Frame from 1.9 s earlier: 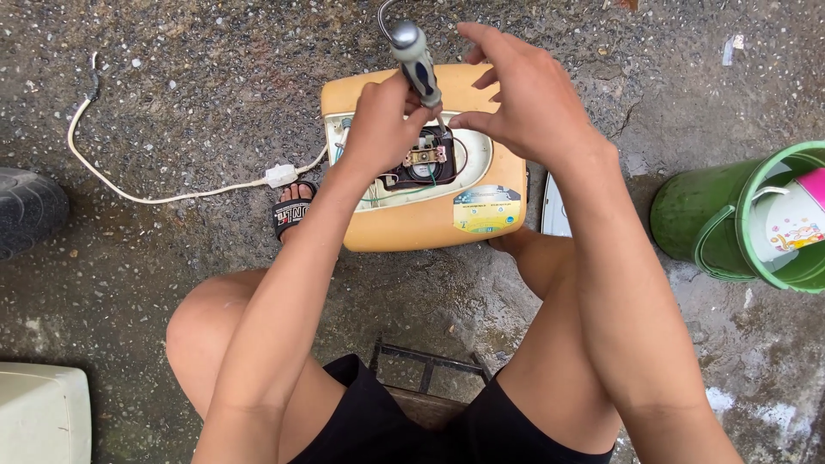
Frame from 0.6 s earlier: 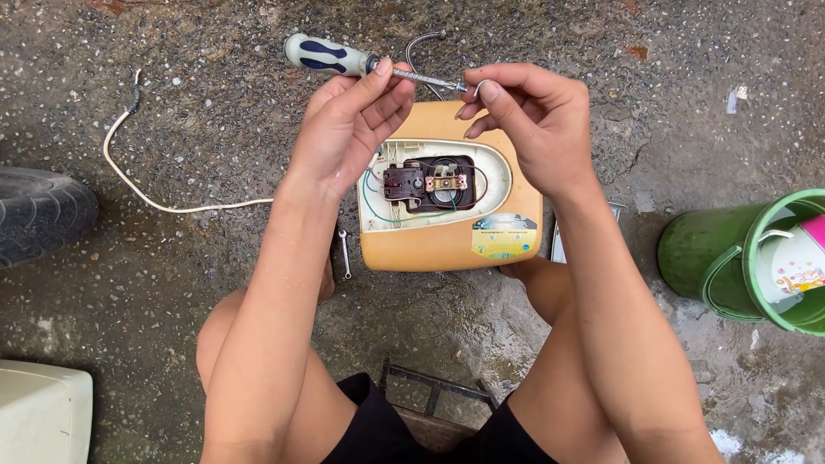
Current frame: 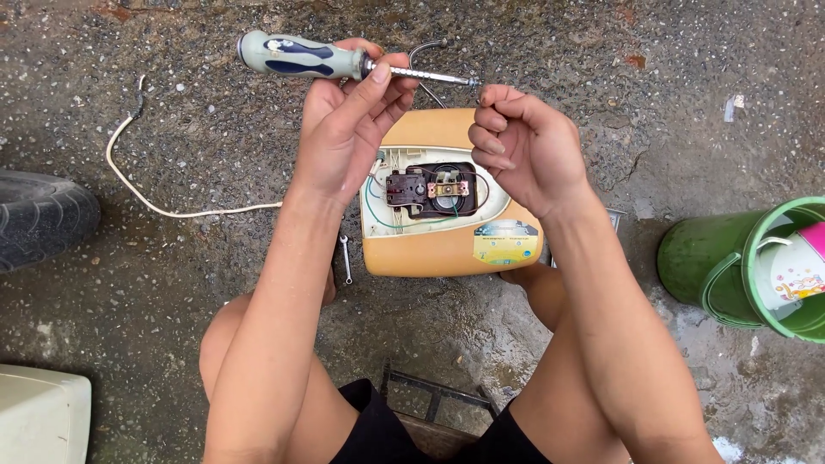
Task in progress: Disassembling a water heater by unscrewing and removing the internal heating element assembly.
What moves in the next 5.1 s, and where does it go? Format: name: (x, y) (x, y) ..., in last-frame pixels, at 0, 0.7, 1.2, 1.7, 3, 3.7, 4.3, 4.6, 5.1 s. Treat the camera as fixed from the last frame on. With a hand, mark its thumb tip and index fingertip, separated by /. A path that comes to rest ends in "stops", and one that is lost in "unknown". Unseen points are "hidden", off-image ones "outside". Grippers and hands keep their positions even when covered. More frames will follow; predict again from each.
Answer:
grey and blue screwdriver: (346, 63) (351, 77) (345, 76) (317, 65) (382, 104) (415, 110) (422, 141) (427, 135) (357, 140)
small metal screw: (478, 84) (481, 79) (475, 90) (525, 64) hidden hidden hidden hidden hidden
left hand: (385, 73)/(375, 57) (396, 86)/(376, 66) (394, 83)/(373, 68) (362, 69)/(337, 46) (415, 117)/(400, 97) (446, 127)/(438, 108) (436, 159)/(430, 147) (423, 160)/(416, 137) (360, 156)/(357, 151)
right hand: (497, 105)/(489, 103) (484, 86)/(485, 76) (472, 100)/(479, 79) (523, 74)/(525, 66) (603, 258)/(598, 248) (602, 241)/(592, 234) (724, 148)/(703, 133) (503, 160)/(499, 147) (460, 185)/(454, 166)

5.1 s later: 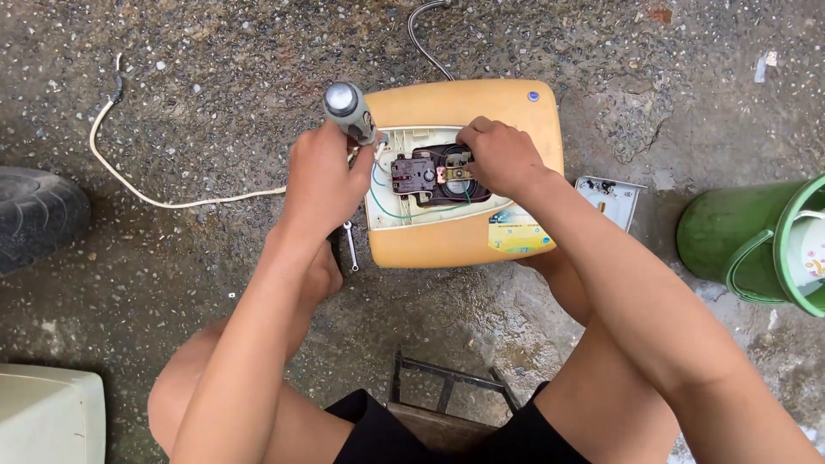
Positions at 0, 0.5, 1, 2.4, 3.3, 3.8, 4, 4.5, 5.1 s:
grey and blue screwdriver: (358, 124) (369, 128) (375, 122) (389, 108) (393, 110) (340, 160) (334, 146) (315, 90) (333, 92)
dark brown thermostat with wires: (412, 175) (412, 175) (412, 175) (412, 175) (412, 175) (412, 175) (411, 175) (412, 175) (459, 167)
thin green wire: (402, 217) (402, 217) (402, 217) (402, 217) (415, 211) (415, 216) (422, 215) stops
left hand: (363, 141)/(359, 136) (367, 143)/(364, 140) (379, 140)/(372, 135) (387, 128)/(379, 102) (391, 131)/(382, 102) (362, 177)/(355, 176) (346, 158)/(345, 167) (330, 101)/(315, 106) (360, 115)/(352, 108)
right hand: (472, 165)/(465, 144) (472, 158)/(471, 156) (468, 153)/(466, 151) (451, 157)/(456, 155) (480, 199)/(471, 193) (477, 230)/(477, 217) (447, 200)/(442, 181) (422, 198)/(430, 161) (470, 194)/(468, 146)

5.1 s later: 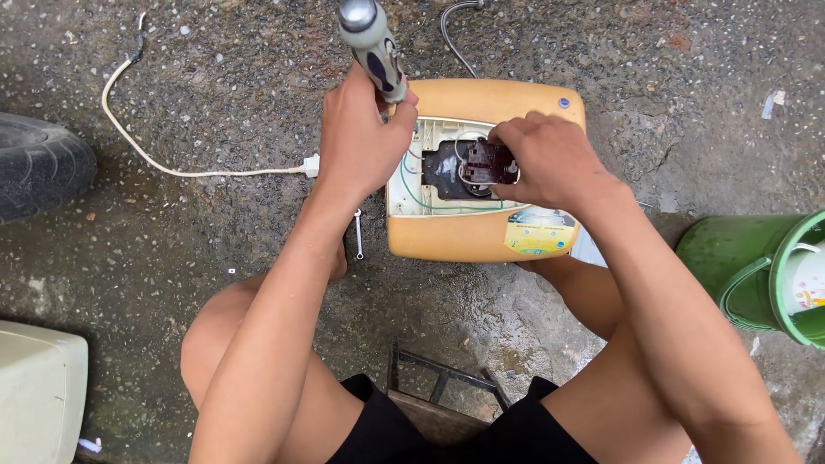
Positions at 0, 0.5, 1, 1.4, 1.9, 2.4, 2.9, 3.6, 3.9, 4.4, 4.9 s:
grey and blue screwdriver: (384, 71) (446, 83) (426, 59) (400, 54) (465, 64) (472, 157) (482, 168) (477, 155) (478, 151) (464, 65) (440, 62)
dark brown thermostat with wires: (489, 162) (543, 108) (514, 77) (491, 61) (505, 68) (522, 87) (529, 84) (514, 72) (514, 69) (559, 51) (543, 31)
left hand: (408, 97)/(400, 89) (504, 120)/(479, 94) (484, 82)/(447, 70) (458, 63)/(414, 69) (475, 70)/(512, 88) (470, 73)/(524, 101) (480, 67)/(534, 93) (471, 77)/(527, 92) (474, 78)/(528, 91) (507, 67)/(534, 67) (498, 61)/(461, 62)
right hand: (494, 191)/(497, 143) (522, 140)/(551, 74) (563, 84)/(622, 9) outside/(691, 1) (552, 113)/(593, 58) (501, 132)/(556, 43) (499, 132)/(576, 30) (500, 131)/(581, 27) (502, 133)/(581, 21) (527, 128)/(591, 10) (534, 99)/(566, 16)

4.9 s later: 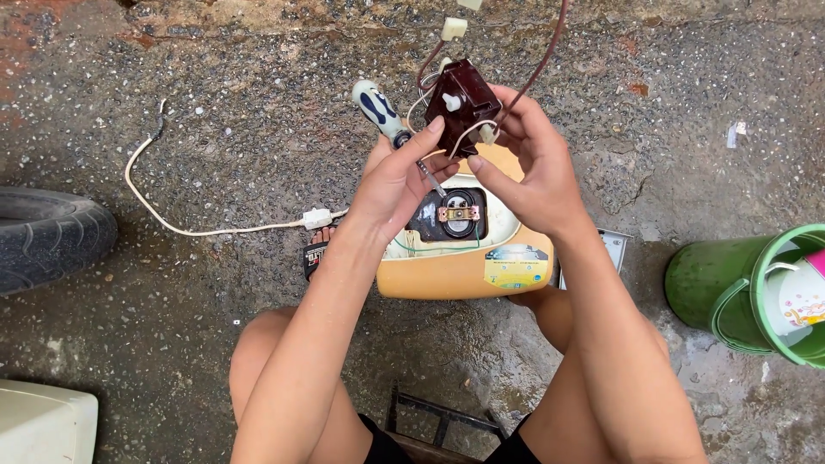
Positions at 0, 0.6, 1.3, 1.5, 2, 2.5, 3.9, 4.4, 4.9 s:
grey and blue screwdriver: (394, 130) (383, 126) (423, 132) (439, 140) (440, 136) (407, 136) (377, 131) (369, 133) (388, 138)
dark brown thermostat with wires: (462, 106) (459, 99) (499, 107) (499, 110) (489, 110) (455, 113) (461, 112) (450, 114) (468, 125)
left hand: (439, 127)/(413, 128) (442, 114)/(412, 111) (478, 129)/(451, 122) (481, 136)/(479, 132) (473, 131)/(489, 127) (440, 134)/(448, 127) (440, 130)/(398, 127) (433, 133)/(380, 129) (457, 145)/(396, 121)
right hand: (470, 155)/(486, 91) (469, 143)/(478, 128) (510, 152)/(517, 142) (521, 170)/(527, 159) (560, 156)/(530, 161) (536, 164)/(535, 156) (557, 117)/(547, 120) (509, 146)/(514, 129) (496, 141)/(507, 110)

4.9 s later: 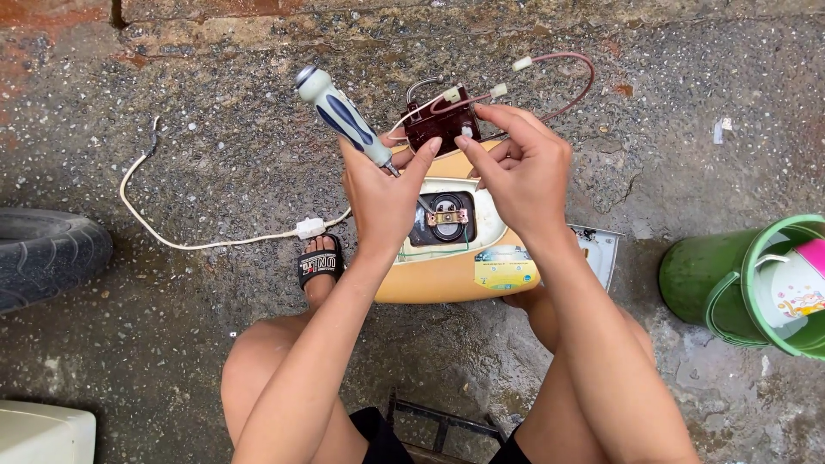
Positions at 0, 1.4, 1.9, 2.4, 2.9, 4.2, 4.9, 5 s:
grey and blue screwdriver: (366, 139) (459, 160) (454, 167) (450, 157) (429, 152) (343, 145) (345, 146) (353, 155)
dark brown thermostat with wires: (441, 122) (610, 287) (574, 286) (588, 264) stops
thin green wire: (419, 254) (419, 254) (419, 254) (419, 254) (419, 254) (401, 254) (369, 274) (369, 273)
left hand: (434, 144)/(374, 123) (445, 159)/(425, 163) (421, 162)/(407, 169) (421, 156)/(402, 164) (423, 161)/(422, 150) (367, 146)/(350, 134) (368, 149)/(353, 143) (375, 163)/(360, 152)
right hand: (471, 138)/(480, 108) (619, 299)/(616, 305) (578, 297)/(574, 302) (587, 292)/(581, 293) (658, 139)/(650, 152) (463, 240)/(477, 244) (406, 328)/(426, 334) (413, 321)/(433, 326)

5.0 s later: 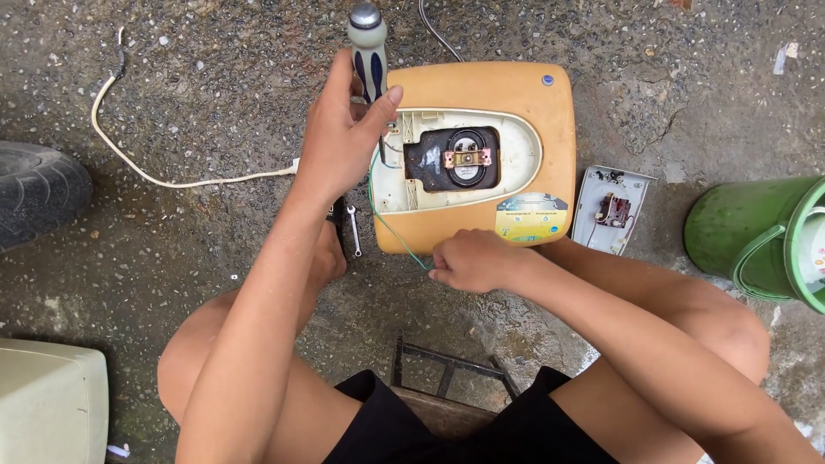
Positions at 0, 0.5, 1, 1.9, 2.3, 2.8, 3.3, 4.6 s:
grey and blue screwdriver: (373, 80) (517, 106) (718, 144) (597, 273) (612, 247) (612, 247) (612, 247) hidden
small silver wrench: (355, 231) (355, 231) (355, 231) (355, 231) (355, 231) (355, 231) (352, 228) (483, 146)
left hand: (396, 90)/(376, 75) (535, 123)/(509, 93) (675, 163)/(677, 89) (498, 137)/(492, 100) (476, 119)/(471, 89) (304, 186)/(300, 180) (356, 243)/(348, 246) (504, 124)/(486, 134)
right hand: (431, 274)/(452, 280) (518, 204)/(523, 171) (667, 182)/(654, 212) (562, 272)/(562, 271) (561, 263)/(568, 261) (681, 237)/(688, 230) (613, 197)/(610, 190) (509, 173)/(502, 153)

